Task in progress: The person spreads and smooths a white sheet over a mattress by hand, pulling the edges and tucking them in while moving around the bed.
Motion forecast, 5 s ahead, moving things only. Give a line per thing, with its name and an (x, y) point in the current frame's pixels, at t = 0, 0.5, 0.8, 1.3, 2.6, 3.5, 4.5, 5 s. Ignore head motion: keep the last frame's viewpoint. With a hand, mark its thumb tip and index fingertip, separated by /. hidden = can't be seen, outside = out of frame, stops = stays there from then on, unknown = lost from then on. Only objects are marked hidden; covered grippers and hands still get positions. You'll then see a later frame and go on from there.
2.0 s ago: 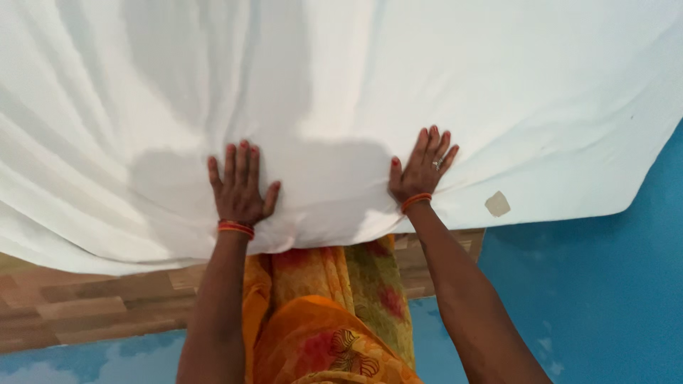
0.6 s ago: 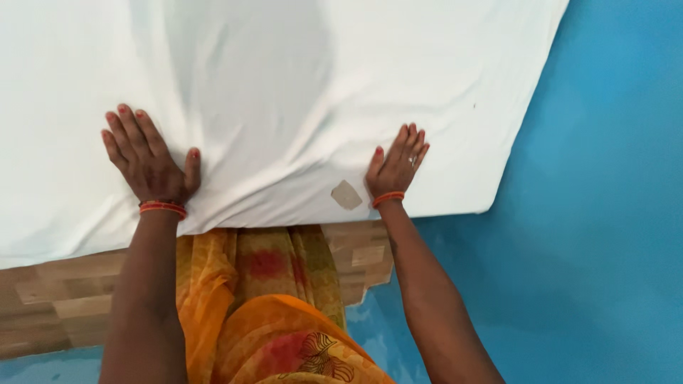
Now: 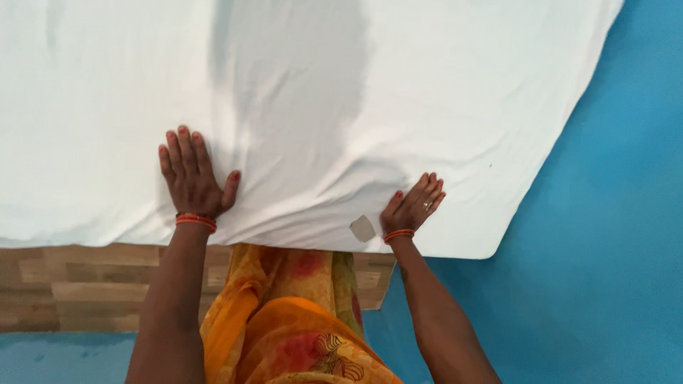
white bed sheet: (288, 119) (294, 137) (278, 131) (291, 141) (303, 152) (322, 159) (314, 153) (317, 158)
left hand: (234, 169)/(194, 133) (217, 151)/(173, 116) (281, 223)/(270, 203) (292, 224)/(290, 222) (352, 229)/(348, 225) (399, 242)/(399, 239) (394, 226)/(399, 206) (397, 233)/(396, 230)
right hand: (401, 190)/(427, 173) (390, 174)/(416, 157) (360, 153)/(384, 131) (355, 217)/(355, 204) (449, 189)/(459, 179) (493, 233)/(495, 234) (463, 231)/(466, 236) (441, 233)/(454, 200)

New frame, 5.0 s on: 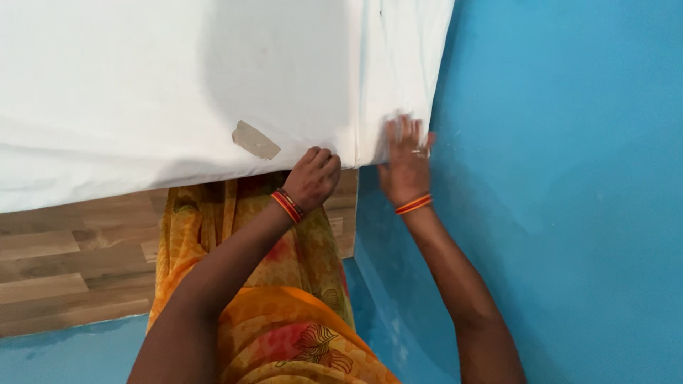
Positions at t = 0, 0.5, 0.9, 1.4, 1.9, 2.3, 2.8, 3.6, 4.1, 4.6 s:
white bed sheet: (219, 91) (223, 96) (227, 99) (232, 105) (206, 89) (213, 77) (200, 25) outside outside outside
left hand: (334, 173)/(332, 170) (335, 176)/(336, 171) (334, 177)/(336, 171) (333, 176)/(336, 174) (326, 167)/(333, 136) outside outside outside outside outside
right hand: (383, 166)/(393, 125) (404, 158)/(432, 134) (397, 160)/(400, 156) (424, 153)/(421, 157) (427, 158)/(420, 154) (324, 121)/(348, 90) (400, 44)/(423, 9) (454, 18)/(457, 23) (432, 12)/outside (301, 29)/outside

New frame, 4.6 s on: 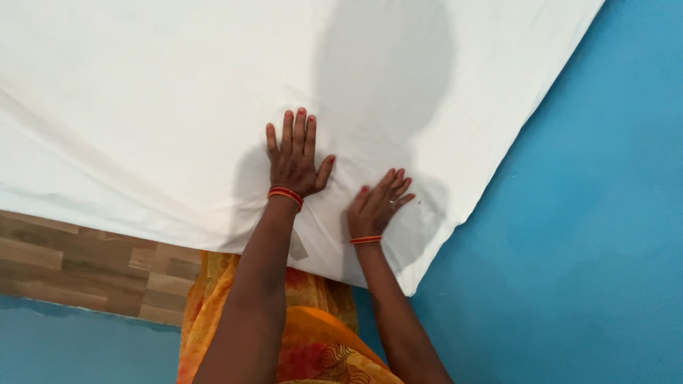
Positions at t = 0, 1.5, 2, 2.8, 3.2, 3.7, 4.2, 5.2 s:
white bed sheet: (272, 123) (209, 159) (208, 149) (177, 150) (150, 159) (128, 167) (138, 166) (68, 95)
left hand: (330, 155)/(309, 116) (86, 111)/(49, 88) (87, 111)/(45, 83) (89, 110)/(43, 84) (85, 115)/(33, 89) (26, 182)/(27, 168) (36, 191)/(36, 191) outside
right hand: (362, 186)/(393, 168) (328, 181)/(354, 162) (330, 182)/(357, 162) (130, 164)/(153, 131) (130, 161)/(148, 129) (128, 159)/(143, 130) (128, 159)/(141, 129) (130, 166)/(158, 136)

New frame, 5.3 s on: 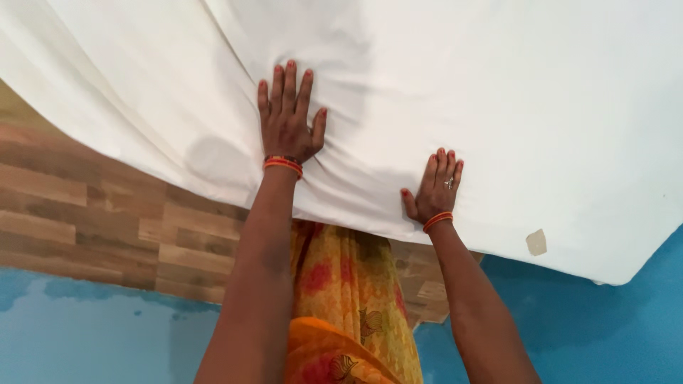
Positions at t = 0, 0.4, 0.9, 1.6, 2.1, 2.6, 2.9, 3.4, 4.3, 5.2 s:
white bed sheet: (379, 117) (379, 104) (384, 81) (351, 107) (325, 124) (307, 137) (306, 131) (296, 106) (262, 84) (284, 14)
left hand: (321, 108)/(307, 69) (321, 108)/(309, 69) (320, 105)/(307, 67) (317, 106)/(305, 68) (285, 140)/(284, 110) (230, 148)/(231, 144) (221, 164)/(216, 165) (162, 125)/(168, 121) (152, 135)/(156, 134) outside
right hand: (404, 186)/(435, 155) (404, 187)/(436, 155) (401, 188)/(432, 158) (340, 157)/(379, 134) (327, 150)/(360, 123) (328, 149)/(359, 124) (335, 134)/(366, 120) (322, 122)/(361, 114) (324, 120)/(362, 111) (324, 130)/(367, 119)

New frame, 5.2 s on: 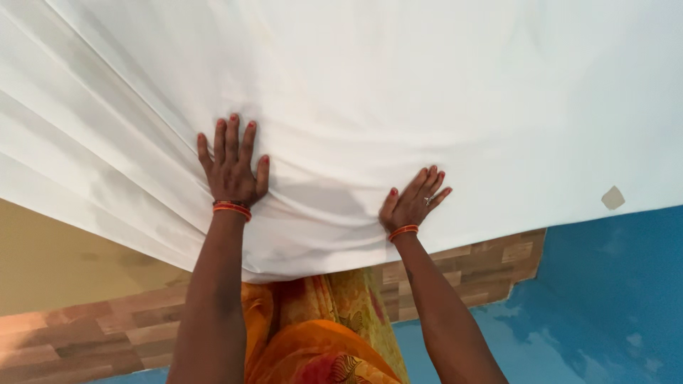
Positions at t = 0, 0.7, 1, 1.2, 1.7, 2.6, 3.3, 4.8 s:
white bed sheet: (336, 123) (310, 150) (291, 185) (291, 197) (278, 204) (229, 204) (195, 189) (210, 203)
left hand: (262, 154)/(251, 121) (262, 149)/(250, 117) (260, 152)/(250, 125) (254, 164)/(244, 139) (138, 244)/(106, 242) (99, 331)/(63, 326) (163, 192)/(143, 159) (160, 188)/(146, 156)
right hand: (395, 190)/(428, 168) (396, 183)/(429, 168) (275, 215)/(304, 189) stops

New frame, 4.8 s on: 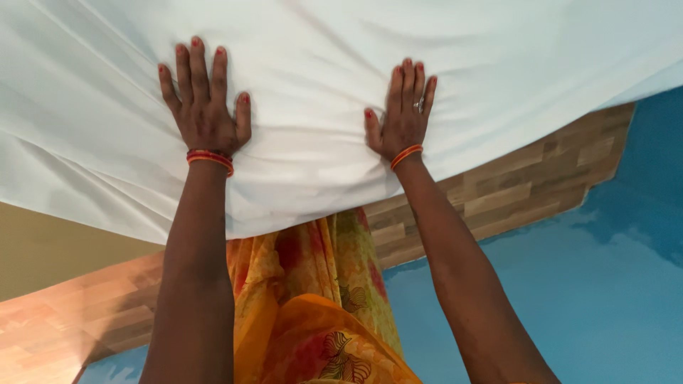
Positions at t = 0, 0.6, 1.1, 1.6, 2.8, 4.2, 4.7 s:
white bed sheet: (299, 101) (254, 152) (253, 165) (245, 174) (275, 160) (172, 132) (134, 116)
right hand: (369, 107)/(401, 66) (238, 183)/(252, 144) (273, 231)/(268, 230) (302, 216)/(290, 218) (289, 234)/(290, 243) (253, 141)/(280, 114) (249, 141)/(279, 115)

